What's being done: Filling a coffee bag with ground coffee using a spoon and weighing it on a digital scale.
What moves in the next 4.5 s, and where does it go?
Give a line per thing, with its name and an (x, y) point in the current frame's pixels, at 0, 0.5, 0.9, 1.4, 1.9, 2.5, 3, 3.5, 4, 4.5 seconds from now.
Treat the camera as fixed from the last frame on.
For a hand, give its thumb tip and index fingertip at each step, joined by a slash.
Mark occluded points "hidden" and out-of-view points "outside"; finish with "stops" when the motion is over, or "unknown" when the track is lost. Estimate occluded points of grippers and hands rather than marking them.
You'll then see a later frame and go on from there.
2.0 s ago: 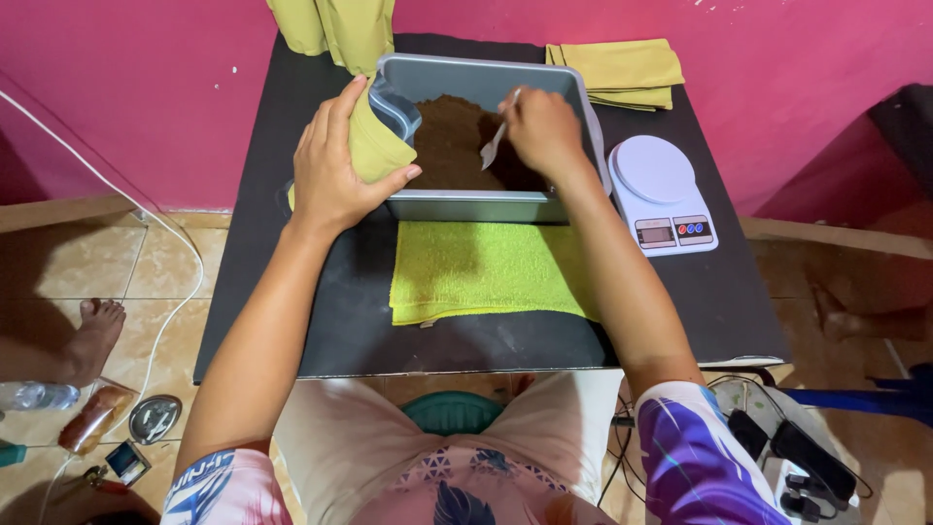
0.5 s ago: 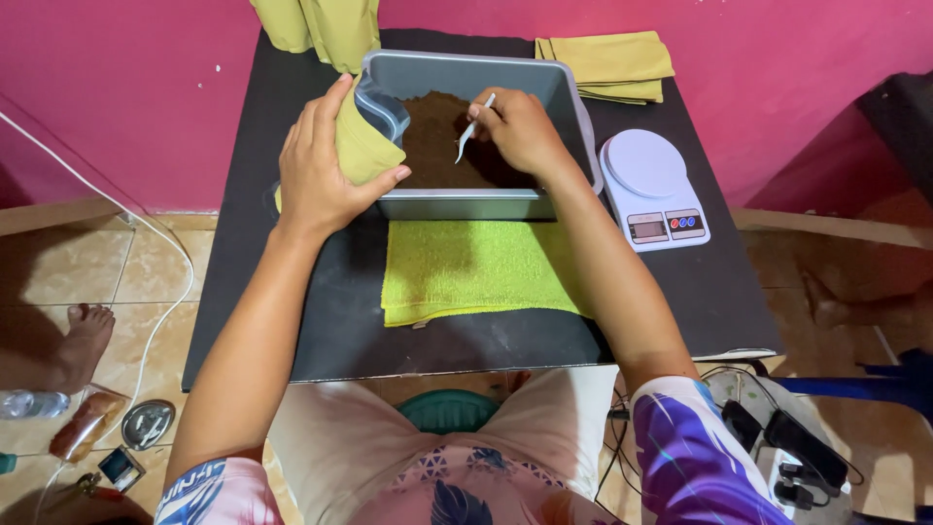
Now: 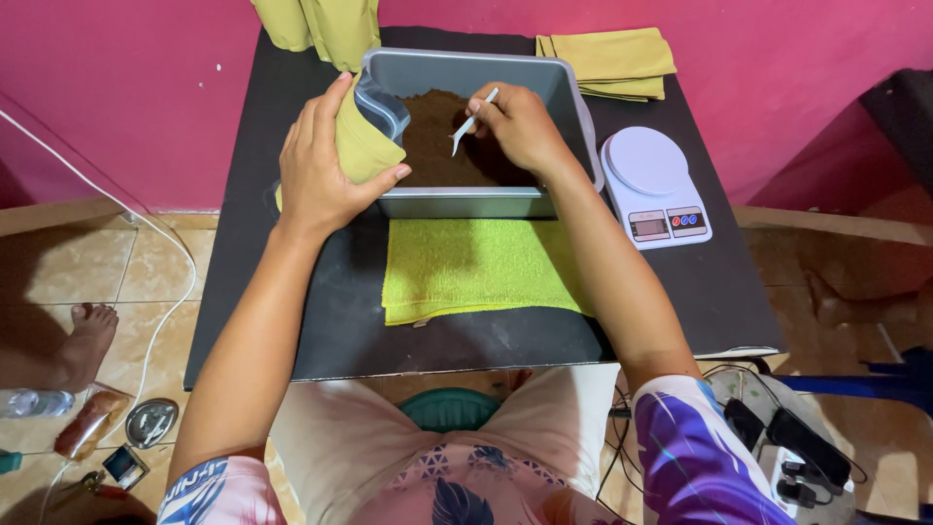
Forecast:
white plastic spoon: (471, 121) (481, 105) (491, 90) (496, 84) (467, 125) (470, 124) (479, 107) (498, 56) (438, 61) (405, 72)
left hand: (404, 169)/(346, 80) (407, 170)/(352, 80) (406, 171)/(351, 82) (406, 171)/(349, 81) (385, 149)/(324, 71) (409, 172)/(343, 74) (409, 171)/(346, 75) (406, 170)/(345, 76) (405, 167)/(333, 74) (400, 163)/(323, 69)
right hand: (475, 104)/(470, 116) (501, 77)/(493, 89) (517, 63)/(507, 74) (521, 57)/(512, 68) (470, 110)/(465, 119) (477, 106)/(472, 121) (499, 81)/(489, 94) (539, 24)/(524, 35) (464, 22)/(454, 37) (423, 52)/(410, 57)

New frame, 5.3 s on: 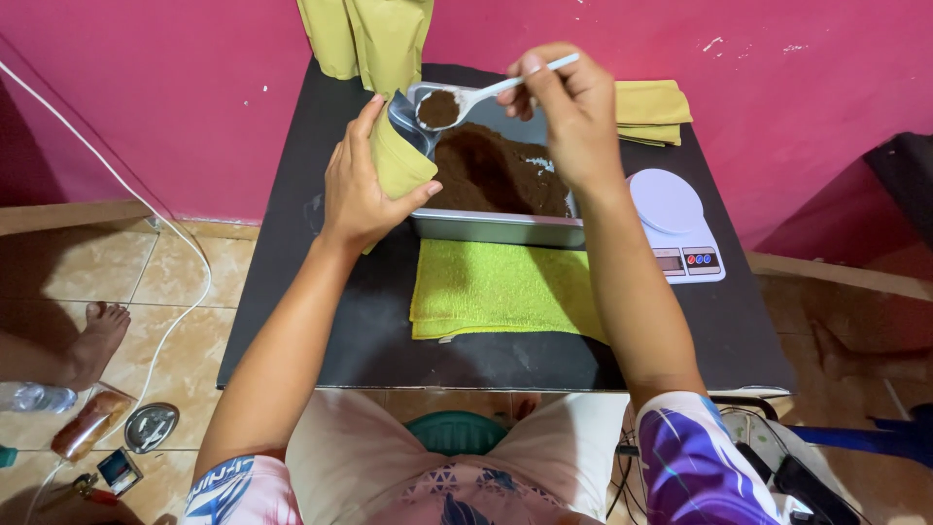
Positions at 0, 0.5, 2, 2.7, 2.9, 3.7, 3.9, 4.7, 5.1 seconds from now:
yellow coffee pouch: (391, 165) (394, 164) (360, 156) (517, 230) (522, 235) (554, 199) (542, 237) (534, 231) (531, 232)
white plastic spoon: (493, 89) (443, 142) (472, 145) stops
gray plastic tub of ground coffee: (501, 163) (501, 163) (508, 161) (526, 154) (519, 152) stops
left hand: (437, 187)/(377, 100) (439, 188)/(377, 101) (393, 149)/(316, 78) (563, 221)/(467, 180) (558, 272)/(472, 199) (500, 254)/(500, 241) (487, 273)/(492, 266) (487, 279)/(485, 262) (481, 285)/(482, 260)
right hand: (529, 61)/(512, 68) (437, 150)/(424, 146) (494, 227)/(504, 177) (569, 212)/(563, 186) (603, 251)/(581, 239) (580, 251)/(576, 249) (566, 283)/(565, 282) (556, 294)/(554, 261) (519, 304)/(535, 254)

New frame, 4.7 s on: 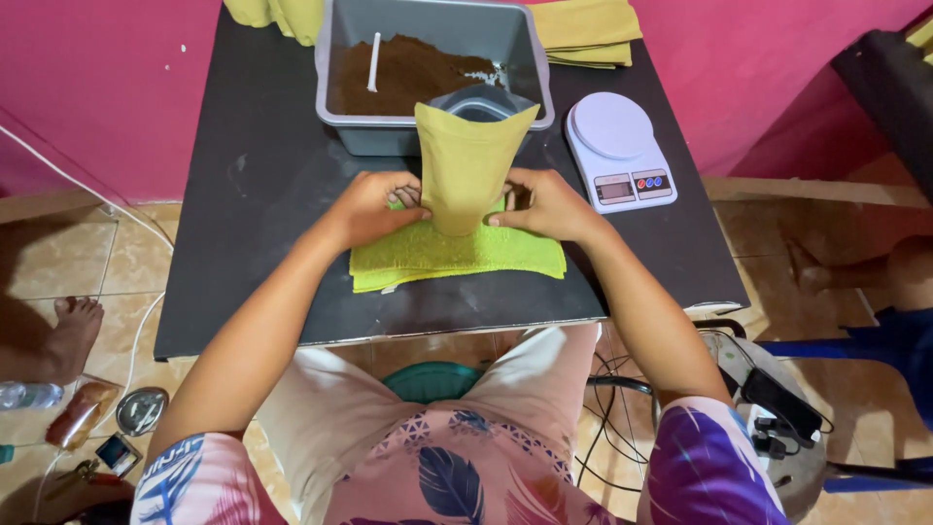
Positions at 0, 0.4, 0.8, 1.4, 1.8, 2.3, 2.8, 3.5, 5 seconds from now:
yellow coffee pouch: (468, 163) (465, 165) (525, 101) (466, 158) (467, 161) (669, 51) (657, 58) (640, 56) (650, 51)
left hand: (424, 219)/(421, 202) (421, 227)/(420, 200) (417, 235)/(422, 174) (435, 229)/(424, 196) (427, 218)/(420, 199) (422, 221)/(423, 199) (421, 219)/(421, 201) (418, 212)/(418, 195) (453, 252)/(459, 193)
right hand: (498, 227)/(493, 194) (459, 241)/(472, 187) (475, 200)/(495, 140) (459, 241)/(462, 183) (462, 235)/(467, 185) (616, 133)/(630, 89) (624, 135)/(635, 99) (699, 70)/(674, 56) (674, 83)/(667, 66)

